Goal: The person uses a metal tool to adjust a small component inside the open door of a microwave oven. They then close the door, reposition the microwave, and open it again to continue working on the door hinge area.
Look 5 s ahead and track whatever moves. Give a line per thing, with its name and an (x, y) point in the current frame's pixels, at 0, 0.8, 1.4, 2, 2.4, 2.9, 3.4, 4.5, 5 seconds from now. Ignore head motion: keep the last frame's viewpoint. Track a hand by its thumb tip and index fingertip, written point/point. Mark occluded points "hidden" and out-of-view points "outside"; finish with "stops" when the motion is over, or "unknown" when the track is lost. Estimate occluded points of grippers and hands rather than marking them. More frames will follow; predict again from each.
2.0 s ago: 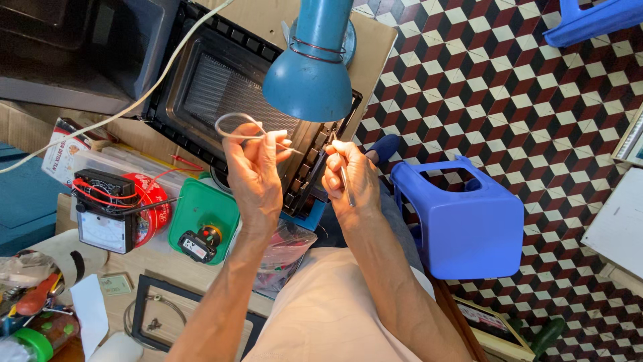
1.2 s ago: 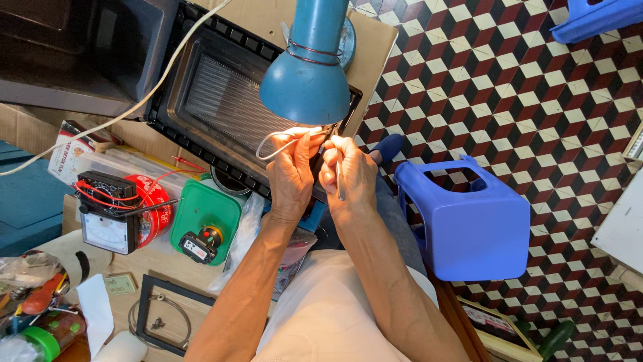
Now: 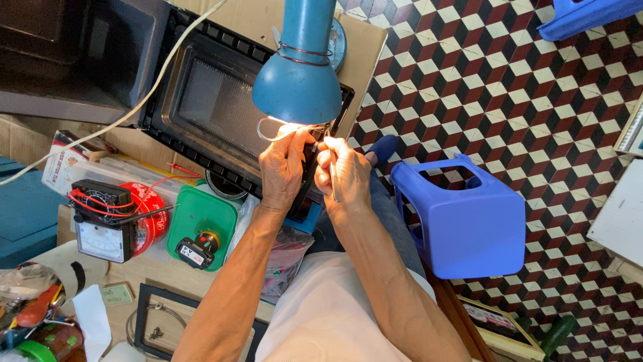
looped white wire: (274, 129) (263, 118) (261, 104) (237, 161) (230, 158) (243, 140) (256, 136) (281, 150) (278, 158)
left hand: (302, 131)/(308, 136) (301, 118)/(305, 123) (287, 116)/(295, 114) (262, 155)/(271, 151) (255, 155)/(262, 148) (280, 149)/(281, 135) (292, 133)/(296, 127) (306, 145)/(309, 138) (308, 149)/(305, 144)
right hand: (330, 137)/(323, 147) (332, 135)/(325, 145) (332, 128)/(328, 138) (335, 133)/(332, 142) (329, 143)/(323, 152) (326, 150)/(321, 160) (327, 152)/(322, 162) stops

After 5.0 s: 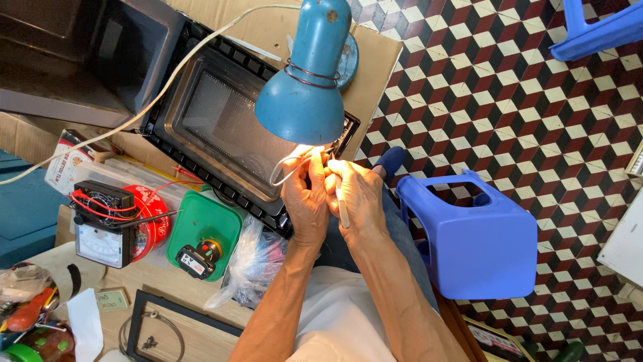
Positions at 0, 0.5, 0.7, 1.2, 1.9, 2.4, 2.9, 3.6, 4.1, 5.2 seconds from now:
blue desk lamp: (308, 84) (308, 84) (308, 84) (308, 84) (308, 84) (308, 84) (308, 84) (308, 84) (308, 84) (233, 105)
metal tweezers: (340, 193) (342, 192) (341, 194) (349, 200) (359, 195) (367, 212) (400, 223) outside outside (236, 46)
looped white wire: (288, 168) (299, 177) (302, 179) (298, 180) (285, 173) (289, 169) (293, 228) outside outside (239, 48)
left hand: (319, 160)/(316, 155) (319, 164)/(320, 158) (322, 165)/(323, 158) (323, 165)/(322, 159) (315, 156)/(313, 150) (316, 151)/(316, 147) (327, 210)/(334, 193) (324, 207)/(317, 194) (302, 169)/(262, 208) (260, 172)/(251, 226)
right hand: (336, 161)/(327, 174) (336, 160)/(330, 176) (336, 162)/(333, 181) (337, 166)/(341, 181) (346, 166)/(352, 186) (354, 183)/(355, 204) (372, 230)/(376, 205) outside outside (258, 72)/(226, 65)

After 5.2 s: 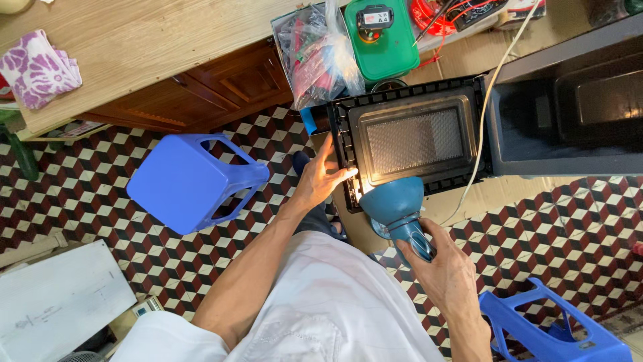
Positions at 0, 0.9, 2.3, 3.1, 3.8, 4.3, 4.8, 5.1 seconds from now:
blue desk lamp: (400, 215) (401, 215) (399, 218) (401, 218) (410, 264) stops
metal tweezers: (422, 244) (457, 170) (424, 253) (441, 254) (393, 139) (396, 139) (405, 193) (405, 193)
looped white wire: (420, 244) (453, 170) (420, 252) (439, 256) (390, 146) (393, 146) (385, 188) (385, 188)
left hand: (355, 170)/(331, 124) (343, 143)/(324, 98) (347, 132)/(334, 89) (341, 160)/(338, 120) (344, 186)/(332, 134) (344, 189)/(329, 135) (309, 148)/(309, 138) (323, 168)/(333, 155)
right hand: (399, 243)/(423, 224) (433, 175)/(440, 163) (394, 249)/(423, 226) (413, 245)/(434, 224) (386, 154)/(397, 143) (396, 155)/(404, 135) (309, 229)/(306, 232) (322, 218)/(327, 221)

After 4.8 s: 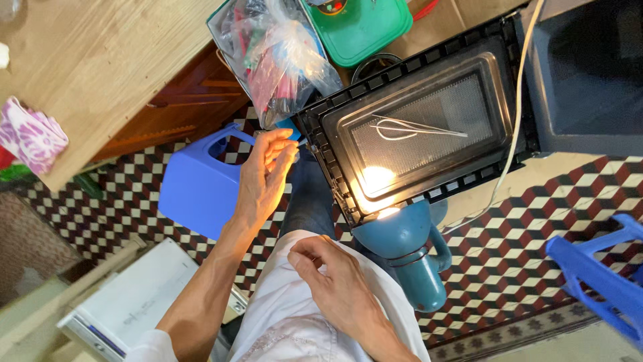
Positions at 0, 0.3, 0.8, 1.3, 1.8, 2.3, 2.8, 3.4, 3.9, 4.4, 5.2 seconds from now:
left hand: (290, 149)/(289, 134) (309, 173)/(316, 156) (312, 179)/(318, 173) (307, 191)/(315, 184) (306, 196)/(315, 190) (303, 195)/(313, 190) (300, 196)/(336, 191) (301, 195)/(336, 192) (303, 196)/(328, 190) (299, 193)/(324, 187) (296, 194)/(307, 187)
right hand: (300, 257)/(301, 255) (324, 225)/(333, 223) (332, 214)/(341, 219) (331, 225)/(338, 233) (328, 230)/(334, 237) (325, 231)/(332, 237) (322, 228)/(328, 234) stops

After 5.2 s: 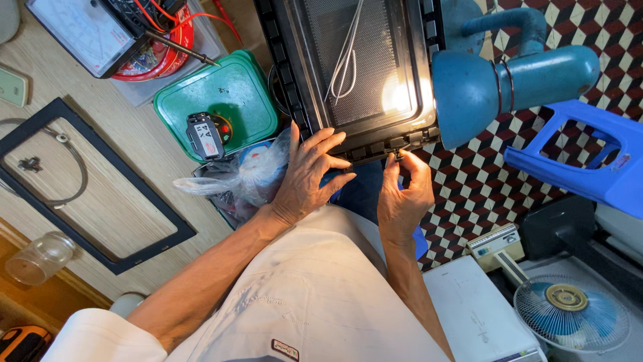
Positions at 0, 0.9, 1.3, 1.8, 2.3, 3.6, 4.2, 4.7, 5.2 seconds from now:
blue desk lamp: (499, 88) (499, 88) (499, 88) (499, 88) (499, 88) (489, 40) outside outside outside
black microwave door: (352, 60) (352, 60) (352, 60) (352, 60) (352, 60) (352, 60) (312, 6) (277, 33) (272, 44)
left hand: (350, 177)/(345, 165) (344, 173)/(347, 166) (344, 172)/(344, 166) (347, 175)/(346, 166) (349, 172)/(345, 162) (331, 151)/(325, 142) (308, 143)/(282, 134) (311, 142)/(295, 142) (309, 158)/(297, 155)
right hand: (392, 157)/(401, 153) (394, 158)/(399, 154) (394, 160)/(400, 151) (389, 148)/(395, 150) (385, 144)/(394, 155) (522, 59)/outside outside outside outside

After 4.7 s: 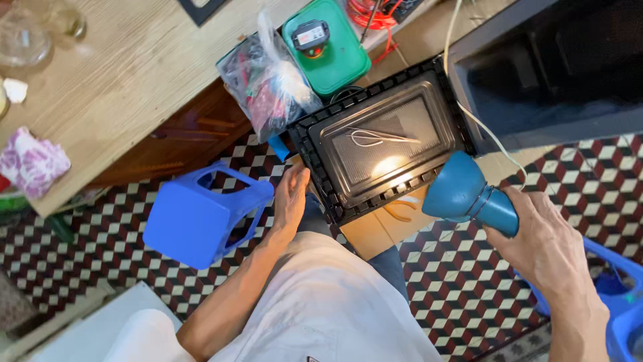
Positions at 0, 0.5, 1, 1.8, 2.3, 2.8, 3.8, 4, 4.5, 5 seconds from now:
blue desk lamp: (472, 201) (427, 211) (435, 219) (438, 208) (469, 192) (406, 123) (365, 138) (362, 135) (362, 129) (369, 133)
black microwave door: (382, 139) (382, 136) (374, 131) (361, 138) (358, 144) (365, 134) (375, 135) (372, 129) (358, 119) (352, 123)
left hand: (307, 169)/(301, 156) (295, 170)/(291, 159) (301, 172)/(297, 165) (305, 161)/(304, 150) (300, 167)/(293, 152) (304, 168)/(295, 154) (289, 205)/(276, 198) (291, 198)/(279, 191) (296, 183)/(292, 174) (306, 179)/(312, 169)
right hand: (488, 227)/(508, 188) (429, 244)/(453, 206) (435, 258)/(467, 216) (439, 244)/(473, 205) (487, 219)/(521, 183) (425, 106)/(444, 94) (379, 128)/(394, 117) (377, 124)/(392, 112) (375, 110)/(394, 97) (382, 114)/(405, 102)

